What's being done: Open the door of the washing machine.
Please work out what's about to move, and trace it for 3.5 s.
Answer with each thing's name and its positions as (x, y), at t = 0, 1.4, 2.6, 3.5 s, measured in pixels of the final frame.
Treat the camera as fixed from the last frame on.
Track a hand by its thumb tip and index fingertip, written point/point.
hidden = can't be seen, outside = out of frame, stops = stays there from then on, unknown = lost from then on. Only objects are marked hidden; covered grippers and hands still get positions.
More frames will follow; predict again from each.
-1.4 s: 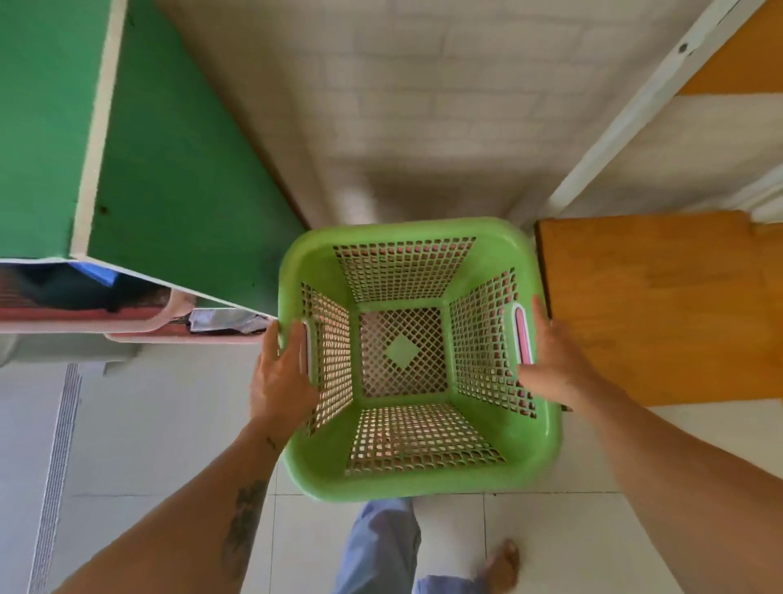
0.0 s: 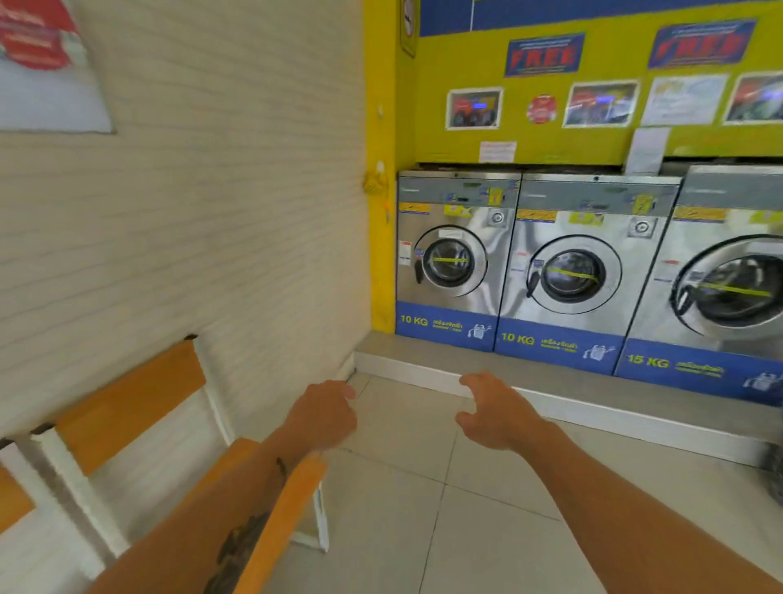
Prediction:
round steel washing machine door: (574, 274) (574, 274) (578, 264) (614, 285)
left hand: (349, 401)/(361, 390) (538, 250)/(538, 246) (562, 255)/(561, 242) (596, 268)/(618, 258)
right hand: (460, 410)/(465, 375) (584, 254)/(587, 247) (584, 248)/(580, 233) (615, 273)/(613, 271)

